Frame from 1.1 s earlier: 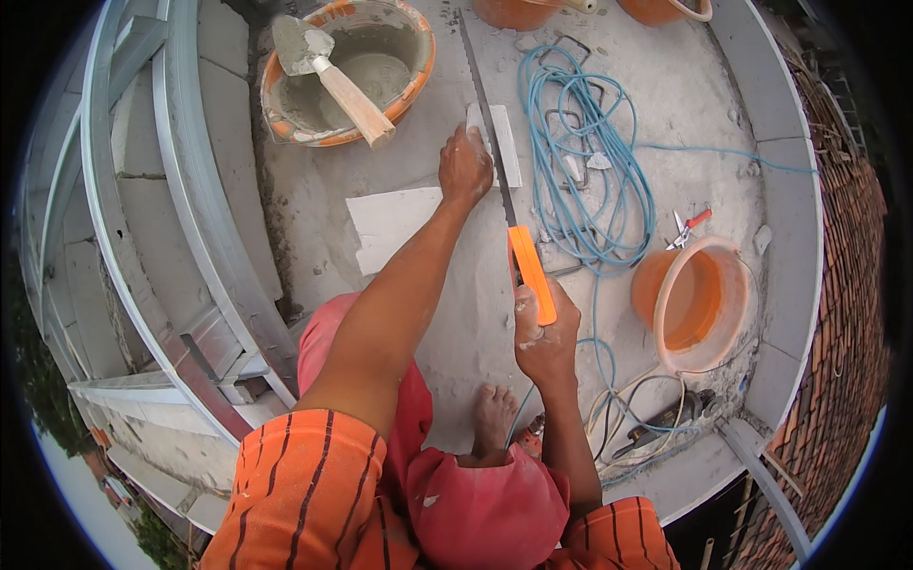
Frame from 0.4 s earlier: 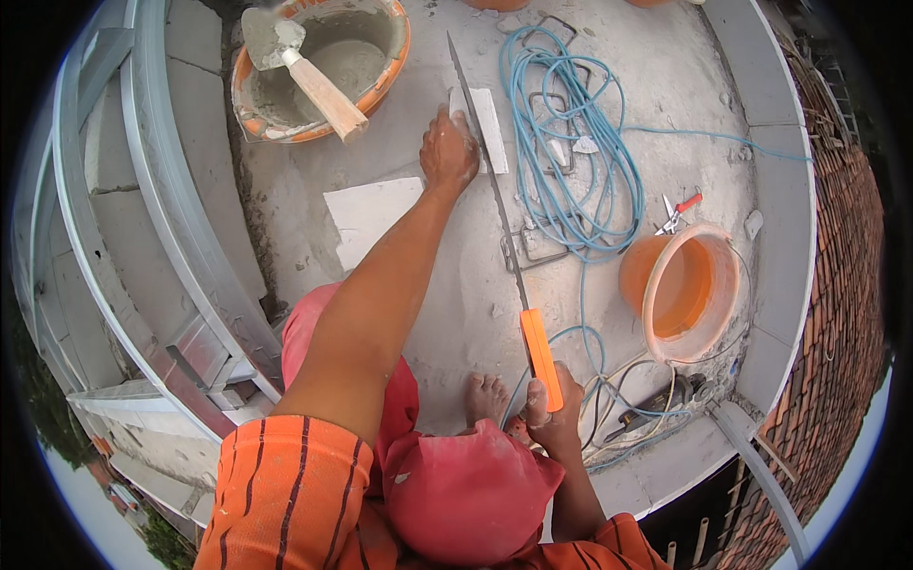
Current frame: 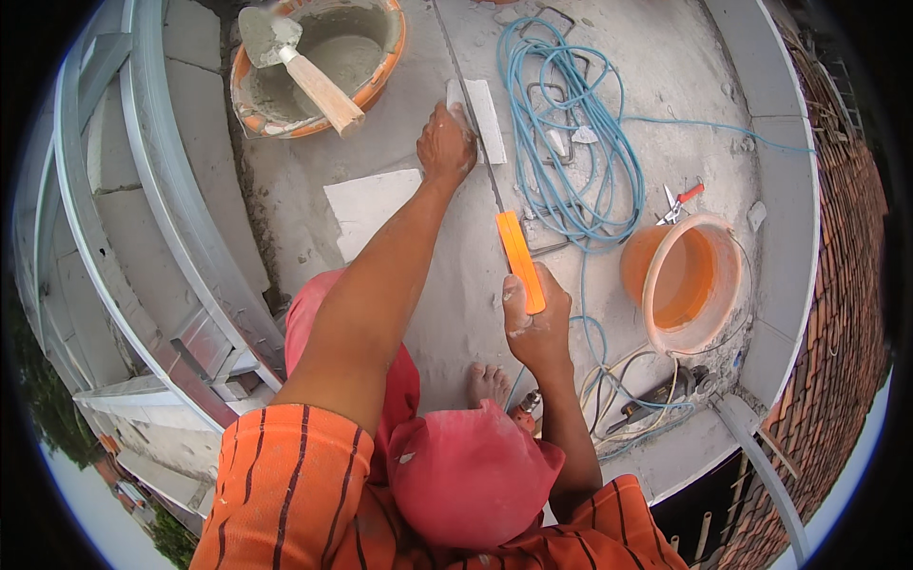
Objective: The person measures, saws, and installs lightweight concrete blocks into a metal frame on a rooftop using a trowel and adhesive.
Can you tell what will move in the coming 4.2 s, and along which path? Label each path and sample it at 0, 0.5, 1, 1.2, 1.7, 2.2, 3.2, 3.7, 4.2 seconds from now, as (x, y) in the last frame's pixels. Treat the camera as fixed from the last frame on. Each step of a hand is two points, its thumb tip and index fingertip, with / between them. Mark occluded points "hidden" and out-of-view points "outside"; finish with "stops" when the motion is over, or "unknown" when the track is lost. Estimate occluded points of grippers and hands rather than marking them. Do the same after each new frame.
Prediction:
hand saw with orange handle: (492, 178) (491, 170) (495, 196) (517, 275) (510, 282) (511, 268) (506, 257) (500, 216) (492, 185)
right hand: (511, 297)/(518, 300) (514, 282)/(522, 292) (517, 311)/(524, 315) (535, 379)/(539, 376) (533, 394)/(530, 379) (526, 365)/(528, 366) (523, 349)/(523, 350) (516, 311)/(519, 318) (511, 282)/(513, 288)

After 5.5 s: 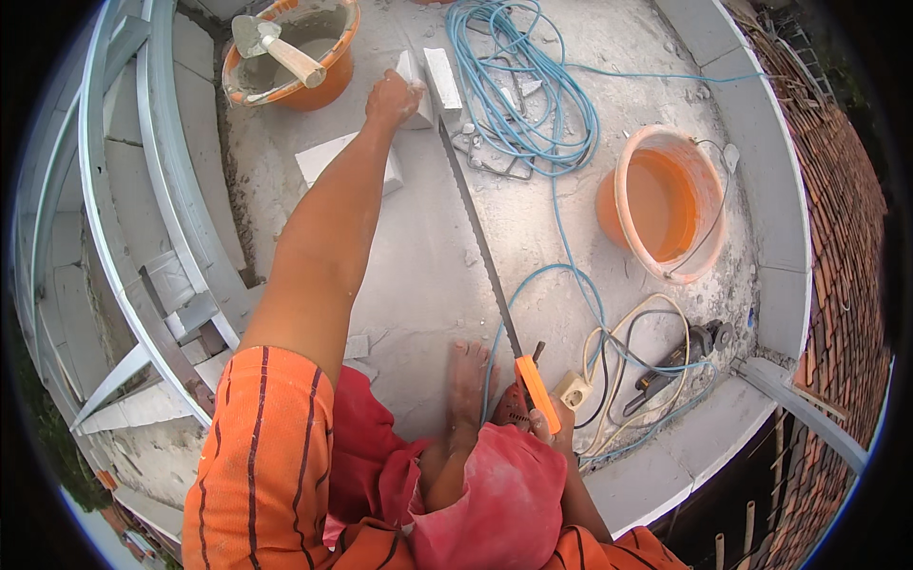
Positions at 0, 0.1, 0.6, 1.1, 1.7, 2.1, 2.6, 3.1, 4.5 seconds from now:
hand saw with orange handle: (492, 278) (500, 283) (242, 356) stops
wedge-shaped white concrete block: (414, 88) (402, 95) (363, 220) (65, 277) (90, 333) (115, 419) (129, 413) (108, 394) (166, 132)
trowel with wooden handle: (275, 48) (275, 48) (275, 48) (275, 48) (275, 48) (275, 48) (275, 48) (275, 48) (295, 17)
long silver metal rail: (94, 178) (94, 178) (94, 178) (94, 178) (94, 178) (89, 149) (72, 215) (65, 209) (65, 209)
left hand: (424, 84)/(392, 79) (401, 75)/(376, 75) (380, 204)/(371, 192) (32, 335)/(65, 242) (59, 347)/(78, 300) (85, 419)/(90, 374) (98, 419)/(104, 375) (79, 395)/(78, 344) (121, 126)/(169, 100)
right hand: (534, 409)/(531, 407) (547, 408)/(541, 406) (498, 293)/(521, 220) (57, 274)/(73, 178) (77, 246)/(106, 136) (93, 192)/(97, 101) (74, 261)/(71, 180) (226, 47)/(261, 30) (330, 17)/(337, 29)

